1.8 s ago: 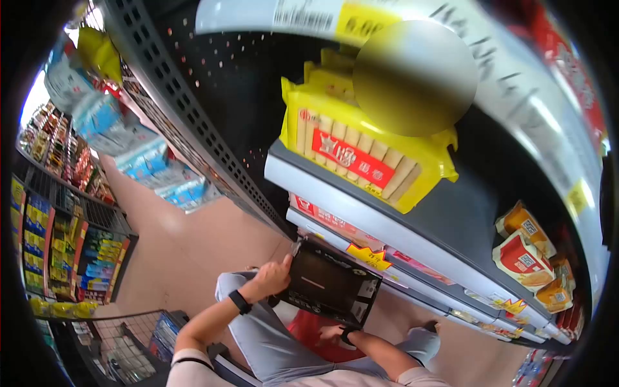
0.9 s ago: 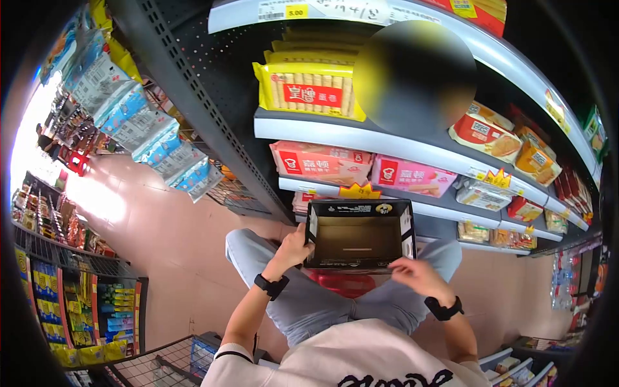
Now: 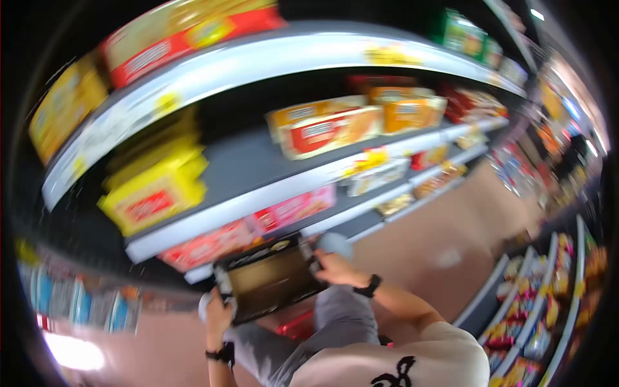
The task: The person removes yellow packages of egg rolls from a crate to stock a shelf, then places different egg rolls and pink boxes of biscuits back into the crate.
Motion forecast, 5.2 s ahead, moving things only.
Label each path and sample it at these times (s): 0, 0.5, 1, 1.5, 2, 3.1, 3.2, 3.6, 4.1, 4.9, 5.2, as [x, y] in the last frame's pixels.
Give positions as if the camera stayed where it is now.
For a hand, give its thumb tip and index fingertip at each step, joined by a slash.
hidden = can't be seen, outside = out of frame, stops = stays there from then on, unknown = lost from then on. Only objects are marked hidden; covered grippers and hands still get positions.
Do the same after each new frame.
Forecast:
yellow egg roll pack: [155, 198] [155, 198] [155, 198] [153, 197] [168, 222] [259, 269] stops
yellow egg roll pack: [133, 172] [133, 172] [133, 172] [133, 172] [133, 172] [133, 172] [133, 172] [133, 172] [133, 172] [153, 179] [151, 180]
left hand: [228, 303]/[217, 288] [231, 303]/[217, 293] [202, 293]/[195, 284] [108, 207]/[100, 203] [118, 274]/[98, 239] [243, 272]/[240, 270] [244, 272]/[242, 273] [240, 280]/[239, 271] [114, 208]/[104, 199] [126, 190]/[113, 190] [127, 190]/[115, 189]
right hand: [318, 272]/[317, 255] [322, 272]/[319, 252] [314, 258]/[309, 239] [181, 182]/[188, 145] [231, 224]/[224, 174] [275, 268]/[274, 265] [275, 272]/[273, 268] [271, 281]/[264, 267] [190, 191]/[194, 149] unknown

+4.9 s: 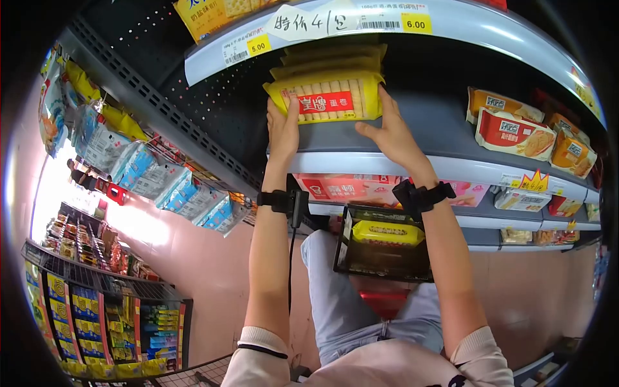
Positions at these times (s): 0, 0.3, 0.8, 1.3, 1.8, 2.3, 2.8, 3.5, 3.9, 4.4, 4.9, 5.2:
yellow egg roll pack: [326, 100] [326, 100] [329, 99] [390, 210] [396, 249] [390, 248] [386, 251] stops
yellow egg roll pack: [326, 69] [326, 69] [326, 69] [326, 69] [326, 69] [326, 69] [326, 69] [326, 69] [327, 82] [335, 87] [385, 219] [389, 250]
left hand: [294, 98]/[271, 95] [294, 99]/[273, 96] [291, 103]/[277, 98] [339, 243]/[333, 216] [364, 249]/[363, 240] [369, 252]/[359, 240] [371, 244]/[373, 242] [307, 124]/[293, 103] [311, 95]/[286, 86] [313, 100]/[295, 86] [345, 249]/[335, 209] [360, 263]/[358, 240]

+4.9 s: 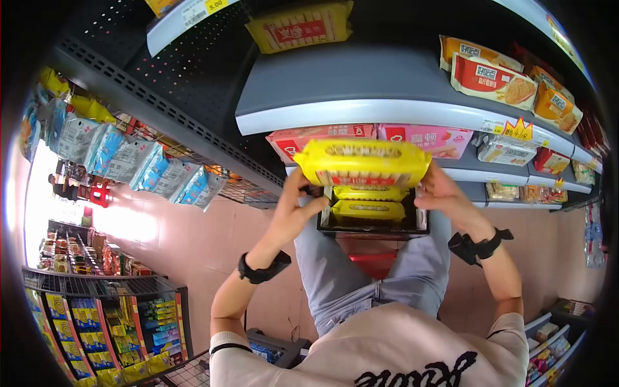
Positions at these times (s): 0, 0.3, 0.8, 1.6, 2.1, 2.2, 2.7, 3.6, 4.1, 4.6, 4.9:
black cardboard box: [373, 206] [373, 206] [373, 206] [373, 206] [371, 201] [371, 203] [377, 190] [374, 194] stops
yellow egg roll pack: [363, 164] [372, 203] [372, 214] [372, 219] [375, 223] [373, 224] [375, 219] stops
left hand: [325, 203]/[310, 163] [344, 220]/[339, 197] [340, 232]/[331, 220] [350, 219]/[356, 209] [358, 228]/[355, 219] [357, 240]/[355, 226] [337, 241]/[344, 233] [340, 238]/[344, 232] [345, 241]/[352, 231] [349, 201]/[349, 180] [296, 78]/[269, 54]
right hand: [417, 206]/[412, 152] [407, 221]/[404, 189] [398, 234]/[391, 215] [390, 232]/[403, 228] [393, 245]/[393, 228] [397, 242]/[395, 231] [416, 241]/[414, 236] [411, 237]/[409, 232] [405, 247]/[400, 232] [396, 224]/[388, 189] [363, 84]/[361, 50]

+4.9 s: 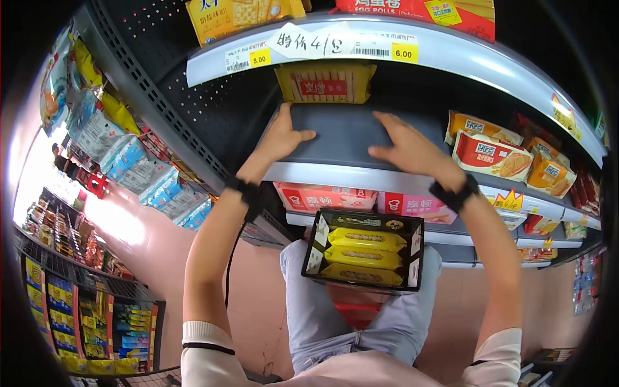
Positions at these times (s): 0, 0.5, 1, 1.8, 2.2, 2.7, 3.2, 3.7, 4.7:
yellow egg roll pack: [325, 84] [324, 87] [325, 87] [320, 96] [360, 226] [365, 234] stops
left hand: [314, 137]/[292, 106] [297, 109]/[288, 107] [292, 108]/[284, 106] [288, 129]/[285, 107] [308, 253]/[304, 233] [329, 255]/[325, 231] [326, 260]/[323, 235] [324, 193]/[320, 160] [306, 90]/[307, 77]
right hand: [373, 154]/[377, 120] [352, 98]/[355, 79] [353, 99]/[359, 72] [372, 113]/[368, 95] [414, 257]/[415, 227] [407, 264]/[405, 247] [402, 261]/[403, 248] [402, 208]/[400, 187] [355, 94]/[353, 64]

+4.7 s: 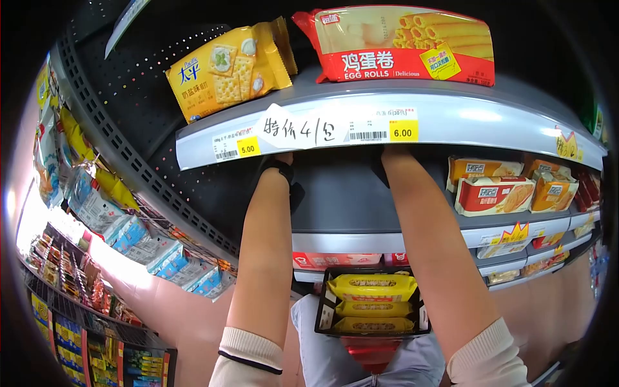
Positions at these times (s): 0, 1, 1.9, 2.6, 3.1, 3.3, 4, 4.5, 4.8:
yellow egg roll pack: hidden [341, 145] [372, 294] [369, 313] stops
left hand: [301, 149]/[302, 135] [325, 163]/[320, 158] [337, 338]/[329, 301] [348, 338]/[342, 319] [364, 340]/[363, 329] [363, 338]/[363, 331] [363, 339]/[363, 330] [364, 339]/[364, 324] [362, 337]/[363, 330]
right hand: [352, 152]/[347, 119] [377, 143]/[384, 132] [412, 329]/[421, 292] [405, 339]/[413, 311] [378, 339]/[382, 311] [378, 337]/[382, 311] [378, 337]/[380, 310] [377, 337]/[379, 309] [378, 337]/[373, 315]

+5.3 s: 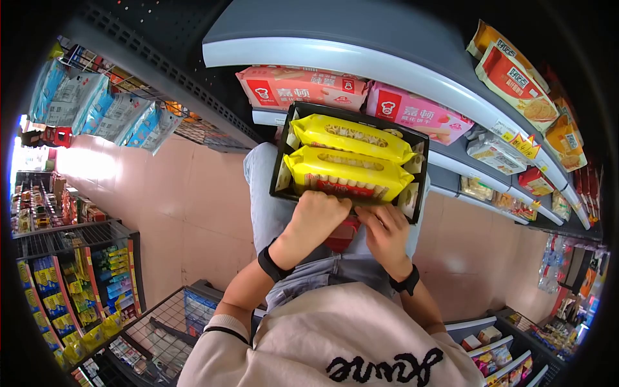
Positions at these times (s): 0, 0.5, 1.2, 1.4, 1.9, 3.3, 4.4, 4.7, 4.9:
left hand: [334, 209]/[335, 208] [353, 219]/[361, 185] [358, 223]/[367, 196] [352, 220]/[358, 199] [349, 222]/[359, 177] [259, 162]/[318, 145] [335, 214]/[343, 171] [332, 206]/[333, 158] [328, 186]/[321, 136]
right hand: [368, 220]/[361, 210] [407, 187]/[390, 182] [369, 216]/[376, 186] [355, 239]/[361, 211] [345, 245]/[346, 218] [460, 188]/[410, 159] [383, 207]/[397, 166] [380, 206]/[393, 165] [384, 196]/[402, 152]

